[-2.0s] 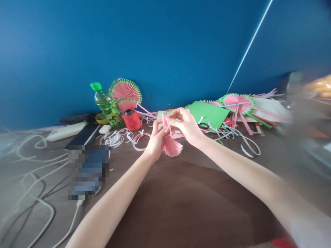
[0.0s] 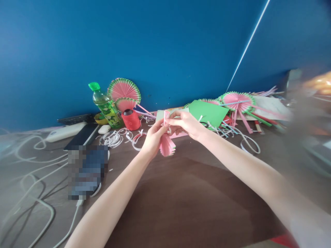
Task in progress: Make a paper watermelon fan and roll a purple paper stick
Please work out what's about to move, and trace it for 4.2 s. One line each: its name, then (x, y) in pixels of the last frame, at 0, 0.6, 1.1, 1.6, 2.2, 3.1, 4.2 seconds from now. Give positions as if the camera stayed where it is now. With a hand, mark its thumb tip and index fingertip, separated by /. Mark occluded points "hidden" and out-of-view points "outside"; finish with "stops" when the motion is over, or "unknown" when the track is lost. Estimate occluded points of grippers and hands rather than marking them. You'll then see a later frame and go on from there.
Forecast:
left hand: (169, 124)/(172, 118) (170, 126)/(172, 121) (171, 129)/(175, 121) (174, 132)/(175, 122) (172, 132)/(175, 132) (169, 131)/(171, 132) (167, 131)/(171, 133)
right hand: (163, 122)/(171, 121) (165, 116)/(169, 124) (165, 115)/(172, 125) (166, 116)/(170, 122) (171, 112)/(174, 117) (167, 125)/(165, 127) (167, 128)/(164, 130)

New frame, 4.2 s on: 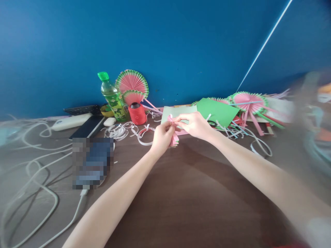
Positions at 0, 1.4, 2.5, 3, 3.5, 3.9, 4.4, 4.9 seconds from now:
pink pleated paper fan with green edge: (173, 131) (173, 130) (166, 125) (166, 125) (169, 124) (167, 126) (170, 127) (173, 119)
left hand: (176, 126)/(179, 128) (176, 122)/(178, 127) (167, 126)/(170, 122) (168, 124)/(172, 122) (170, 126)/(174, 123) (172, 128)/(177, 121) (173, 126)/(179, 126) (167, 119)/(166, 116)
right hand: (176, 123)/(173, 124) (177, 121)/(174, 123) (200, 111)/(196, 114) (197, 111)/(194, 120) (181, 119)/(175, 121) (175, 126)/(174, 129) (173, 126)/(170, 117) (175, 120)/(175, 117)

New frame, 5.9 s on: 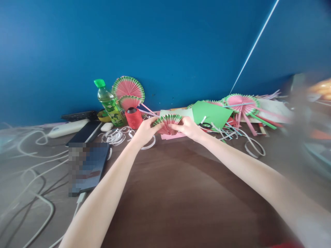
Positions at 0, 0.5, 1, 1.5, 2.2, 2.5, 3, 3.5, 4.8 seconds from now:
pink pleated paper fan with green edge: (168, 125) (168, 125) (168, 127) (167, 132) (168, 133) (169, 133) (172, 133) (171, 134) (171, 135)
left hand: (165, 123)/(165, 121) (165, 123)/(166, 121) (169, 125)/(165, 125) (170, 122)/(165, 124) (164, 130)/(165, 121) (167, 130)/(171, 125) (169, 134)/(170, 134) (170, 132)/(171, 133) (171, 134)/(172, 129)
right hand: (169, 126)/(170, 129) (168, 126)/(170, 129) (166, 132)/(169, 129) (174, 140)/(165, 132) (171, 119)/(176, 133) (170, 125)/(178, 132) (170, 124)/(176, 130) (169, 127)/(174, 135) (169, 129)/(178, 138)

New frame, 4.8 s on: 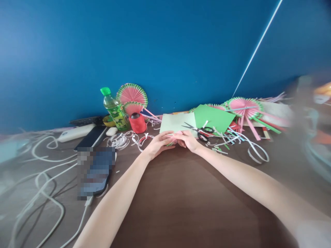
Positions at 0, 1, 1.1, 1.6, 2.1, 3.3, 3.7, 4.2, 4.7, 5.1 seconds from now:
pink pleated paper fan with green edge: (173, 141) (174, 139) (174, 138) (174, 134) (173, 129) (155, 137) (151, 136) stops
stack of colored paper with pale green top sheet: (178, 123) (178, 123) (178, 123) (178, 123) (178, 123) (186, 118) stops
white tape roll: (146, 143) (146, 143) (146, 143) (146, 143) (140, 145) (138, 143) stops
left hand: (173, 140)/(175, 135) (174, 140)/(175, 133) (174, 139)/(175, 134) (164, 135)/(162, 134) (151, 140)/(150, 136) (160, 136)/(157, 128) (182, 149)/(183, 140) (180, 149)/(183, 143) stops
right hand: (172, 135)/(180, 143) (174, 133)/(177, 144) (175, 132)/(179, 143) (178, 128)/(183, 135) (176, 126)/(180, 125) (188, 125)/(188, 125) (186, 130)/(183, 131) (183, 133)/(183, 131) (185, 131)/(181, 132) (184, 134)/(181, 131)

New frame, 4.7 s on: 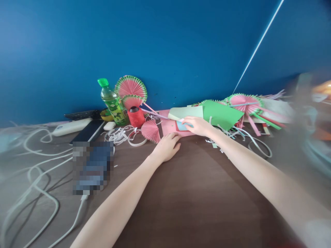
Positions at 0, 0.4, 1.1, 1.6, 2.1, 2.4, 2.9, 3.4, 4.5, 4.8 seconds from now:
left hand: (180, 144)/(182, 137) (180, 144)/(183, 138) (172, 128)/(176, 126) (181, 122)/(183, 118) (180, 122)/(180, 122) (176, 121)/(178, 123) (177, 121)/(178, 120) (178, 125)/(177, 120) (178, 130)/(177, 121) (180, 128)/(182, 124)
right hand: (185, 125)/(181, 126) (183, 128)/(180, 126) (185, 119)/(186, 122) (187, 118)/(183, 119) (186, 123)/(183, 122) (192, 122)/(183, 122) (186, 127)/(182, 121) (188, 127)/(182, 121) (190, 122)/(182, 117) (191, 120)/(183, 116)

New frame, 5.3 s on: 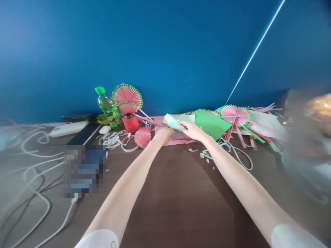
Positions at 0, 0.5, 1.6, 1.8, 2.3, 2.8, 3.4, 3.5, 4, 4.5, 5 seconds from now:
purple paper sheet: hidden hidden (178, 134) (179, 134) (178, 131) (178, 135) (166, 176) (164, 180) (161, 180) (159, 174) (161, 171)
left hand: (174, 138)/(178, 135) (173, 130)/(177, 132) (174, 128)/(176, 131) (175, 130)/(176, 131) (166, 126)/(170, 130) (169, 133)/(173, 137) (133, 194)/(143, 197) (132, 202)/(141, 206) (135, 209)/(140, 211) (150, 153)/(152, 145) (156, 203)/(153, 194)
right hand: (182, 129)/(176, 125) (181, 129)/(174, 125) (181, 128)/(175, 126) (184, 132)/(174, 124) (188, 130)/(177, 122) (185, 131)/(173, 124) (175, 139)/(174, 138) (174, 138)/(175, 140) (178, 215)/(165, 187) (171, 201)/(162, 177) (175, 204)/(173, 191)

